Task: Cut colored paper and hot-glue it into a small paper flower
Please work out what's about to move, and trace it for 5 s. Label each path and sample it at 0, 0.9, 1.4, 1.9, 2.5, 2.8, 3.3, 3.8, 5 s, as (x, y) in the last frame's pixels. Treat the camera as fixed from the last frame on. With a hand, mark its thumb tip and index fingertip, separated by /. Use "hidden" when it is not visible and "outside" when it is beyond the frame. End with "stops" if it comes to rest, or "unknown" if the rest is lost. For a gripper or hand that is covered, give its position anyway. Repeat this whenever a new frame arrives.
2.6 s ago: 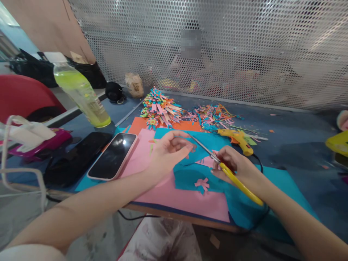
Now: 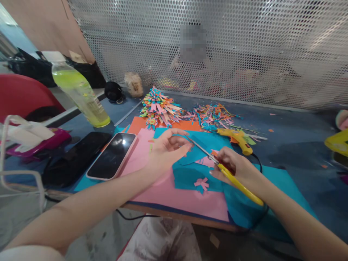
scissors with red and yellow handles: (219, 163) (219, 155) (212, 153) (208, 149) (204, 147) (211, 150) stops
yellow hot glue gun: (235, 137) (235, 137) (235, 137) (235, 137) (235, 137) (233, 134) (233, 136) (244, 126) (229, 126)
small pink paper flower: (202, 183) (202, 183) (202, 183) (202, 183) (202, 183) (202, 183) (201, 181) (196, 161) (194, 148)
left hand: (192, 145)/(186, 136) (191, 142)/(186, 134) (190, 141)/(187, 137) (187, 150)/(189, 148) (183, 150)/(188, 150) (197, 181)/(204, 166) (198, 183)/(211, 179) (199, 158)/(197, 151) (194, 148)/(192, 146)
right hand: (211, 172)/(220, 165) (213, 161)/(224, 158) (211, 158)/(219, 154) (209, 153)/(216, 147) (206, 149)/(211, 144) (235, 136)/(236, 132) (230, 140)/(244, 138) (242, 132)/(251, 131) (229, 140)/(238, 130)

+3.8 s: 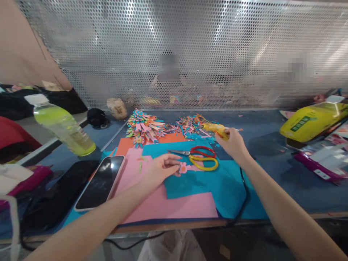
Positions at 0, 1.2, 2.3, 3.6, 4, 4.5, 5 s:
yellow hot glue gun: (219, 130) (206, 132) (209, 136) (206, 138) stops
small pink paper flower: (183, 168) (178, 158) (174, 154) (172, 152) stops
left hand: (183, 166)/(182, 159) (176, 158)/(175, 156) (173, 154)/(168, 160) (170, 152)/(166, 159) stops
right hand: (216, 136)/(223, 134) (205, 145)/(211, 135) (205, 151)/(214, 139) (204, 150)/(211, 142) stops

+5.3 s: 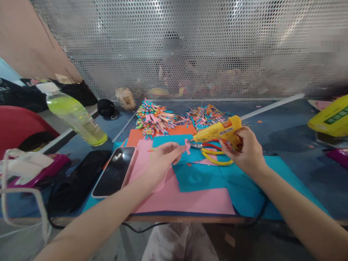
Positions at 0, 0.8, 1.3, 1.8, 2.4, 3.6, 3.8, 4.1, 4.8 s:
yellow hot glue gun: (223, 130) (222, 131) (225, 130) (223, 130) (226, 124) (240, 136) stops
small pink paper flower: (187, 146) (185, 145) (185, 144) (187, 146) (187, 145) (188, 146) (190, 147) (200, 161) (206, 151)
left hand: (187, 146)/(181, 153) (184, 145)/(179, 153) (183, 144)/(181, 151) (185, 146)/(182, 153) (186, 146)/(181, 153) (189, 146)/(185, 152) (189, 147)/(185, 149) (199, 158)/(195, 150) (192, 153)/(192, 144)
right hand: (221, 144)/(229, 136) (221, 144)/(229, 137) (223, 143)/(232, 135) (222, 144)/(231, 135) (224, 139)/(234, 129) (202, 163)/(194, 159) (204, 161)/(197, 154) (204, 160)/(197, 149) (211, 154)/(209, 155)

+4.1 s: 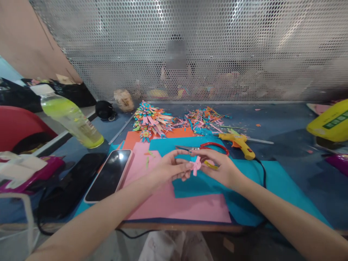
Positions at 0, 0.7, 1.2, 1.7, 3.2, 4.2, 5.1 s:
small pink paper flower: (196, 166) (202, 156) (202, 149) (202, 150) (197, 170) (197, 169) (195, 170)
left hand: (194, 163)/(191, 155) (188, 158)/(188, 148) (185, 169)/(190, 147) unknown
right hand: (200, 165)/(193, 153) (206, 159)/(204, 160) (208, 152)/(208, 155) (207, 153)/(207, 156) (203, 170)/(199, 171) (203, 172)/(203, 175) (202, 173)/(203, 178)

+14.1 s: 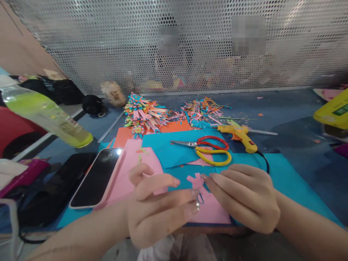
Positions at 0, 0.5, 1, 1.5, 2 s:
right hand: (218, 195)/(207, 187) (222, 194)/(206, 188) (206, 177)/(210, 182) (203, 182)/(211, 190) (201, 178)/(207, 184)

